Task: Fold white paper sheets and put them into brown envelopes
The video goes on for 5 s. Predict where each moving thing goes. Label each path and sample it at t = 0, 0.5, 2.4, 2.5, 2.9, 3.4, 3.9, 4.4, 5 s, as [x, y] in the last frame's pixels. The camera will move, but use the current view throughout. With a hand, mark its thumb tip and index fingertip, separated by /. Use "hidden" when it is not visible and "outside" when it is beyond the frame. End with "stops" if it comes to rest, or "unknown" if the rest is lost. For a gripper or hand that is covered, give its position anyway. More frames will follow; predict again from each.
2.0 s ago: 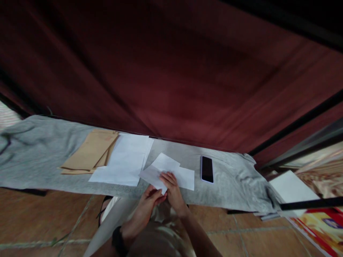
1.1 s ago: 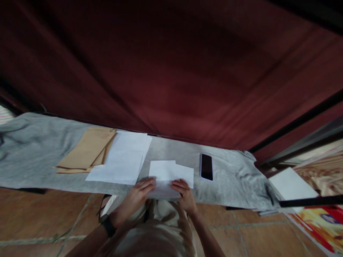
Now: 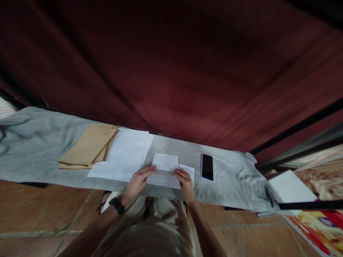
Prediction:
creased white paper sheet: [165, 171] [168, 159] [131, 161] [132, 162] [135, 164] [130, 164] stops
small folded white paper: [185, 171] [185, 171] [185, 171] [185, 171] [181, 176] [178, 154] [171, 169] stops
left hand: [146, 178]/[157, 174] [153, 166]/[153, 160] [122, 155]/[120, 153] unknown
right hand: [180, 180]/[172, 174] [181, 168]/[178, 169] [180, 173]/[181, 165] [180, 172]/[181, 164] [184, 169]/[182, 167] [187, 159]/[184, 159] [176, 178]/[175, 171] [181, 175]/[181, 167] unknown

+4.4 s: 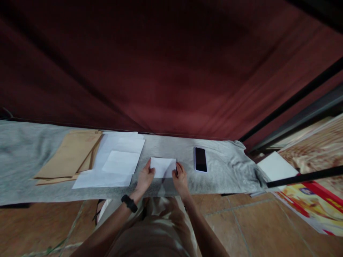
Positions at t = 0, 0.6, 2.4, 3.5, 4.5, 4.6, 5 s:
small folded white paper: [163, 168] [162, 169] [153, 171] [162, 168] stops
left hand: [155, 170]/[154, 161] [153, 170]/[152, 161] [147, 160]/[149, 162] [154, 162]/[159, 153] [157, 179]/[158, 167] [155, 179]/[156, 167] [154, 174]/[153, 165]

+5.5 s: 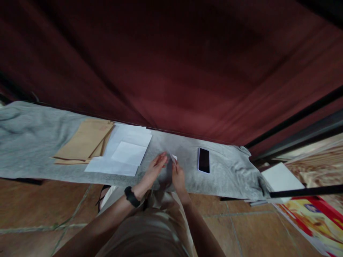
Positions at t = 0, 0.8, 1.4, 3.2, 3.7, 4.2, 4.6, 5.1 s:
brown envelope: [85, 141] [85, 141] [85, 141] [85, 143] [97, 149] [113, 157] [138, 160] [146, 185]

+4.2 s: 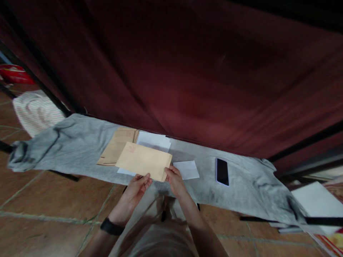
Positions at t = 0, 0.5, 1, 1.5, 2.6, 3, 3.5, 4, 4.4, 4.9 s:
small folded white paper: [186, 170] [186, 170] [186, 170] [186, 170] [186, 170] [186, 169] [195, 168] [188, 175] [186, 175] hidden
brown envelope: [145, 161] [163, 165] [171, 190] [169, 186] [168, 184] [161, 178] [158, 177] [157, 177] [163, 177] [171, 177]
left hand: [151, 176]/[145, 177] [161, 189]/[158, 187] [164, 202]/[174, 180] [162, 196]/[171, 177] [161, 192]/[175, 177] [156, 186]/[164, 169] [155, 186]/[161, 167] [155, 187]/[161, 167] [159, 186]/[167, 167] [167, 186]/[174, 169]
right hand: [164, 168]/[160, 168] [172, 175]/[169, 176] [179, 193]/[176, 193] [187, 186]/[185, 185] [188, 186]/[184, 186] [191, 173]/[196, 167] [206, 171]/[202, 171] [201, 177]/[197, 178] [191, 177]/[190, 183] [188, 179]/[187, 185]

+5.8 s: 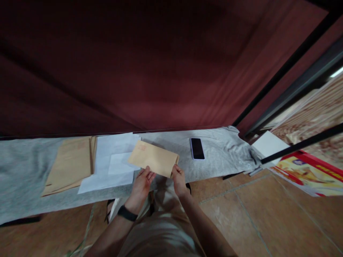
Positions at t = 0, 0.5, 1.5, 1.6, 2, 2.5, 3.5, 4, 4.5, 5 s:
brown envelope: [154, 158] [156, 157] [162, 152] [161, 152] [161, 153] [160, 153] [161, 153] [160, 154] [161, 152] [165, 154]
left hand: [150, 168]/[146, 171] [155, 166]/[149, 169] [157, 157]/[156, 150] [155, 155]/[154, 149] [167, 157]/[167, 148] [165, 166]/[166, 158] [156, 169]/[156, 161] [153, 171]/[151, 165] [157, 166]/[153, 167] [168, 163]/[168, 155]
right hand: [171, 166]/[168, 168] [173, 165]/[170, 167] [177, 169]/[174, 161] [172, 173]/[169, 163] [169, 175]/[166, 166] [171, 171]/[166, 168] [169, 177]/[168, 165] [171, 176]/[171, 164] [168, 173]/[170, 162] [169, 165]/[164, 168]

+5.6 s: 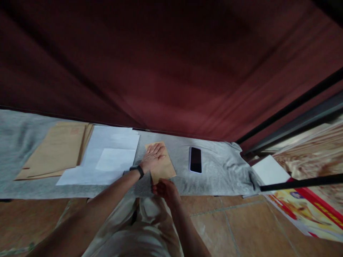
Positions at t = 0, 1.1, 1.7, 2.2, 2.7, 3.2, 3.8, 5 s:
brown envelope: [160, 162] [160, 161] [159, 161] [160, 161] [158, 162] [159, 161] [160, 150] [159, 165]
left hand: [163, 156]/[165, 148] [168, 175]/[174, 169] [169, 188]/[175, 177] [169, 193]/[170, 185] [165, 200]/[168, 182] [156, 199]/[159, 185] [155, 174]/[159, 168] [167, 161]/[170, 153]
right hand: [160, 179]/[159, 183] [160, 180]/[158, 183] [171, 182]/[170, 192] [150, 167]/[147, 160] [157, 152]/[159, 144] [172, 175]/[173, 167] [165, 165]/[162, 161] [167, 178]/[162, 175]

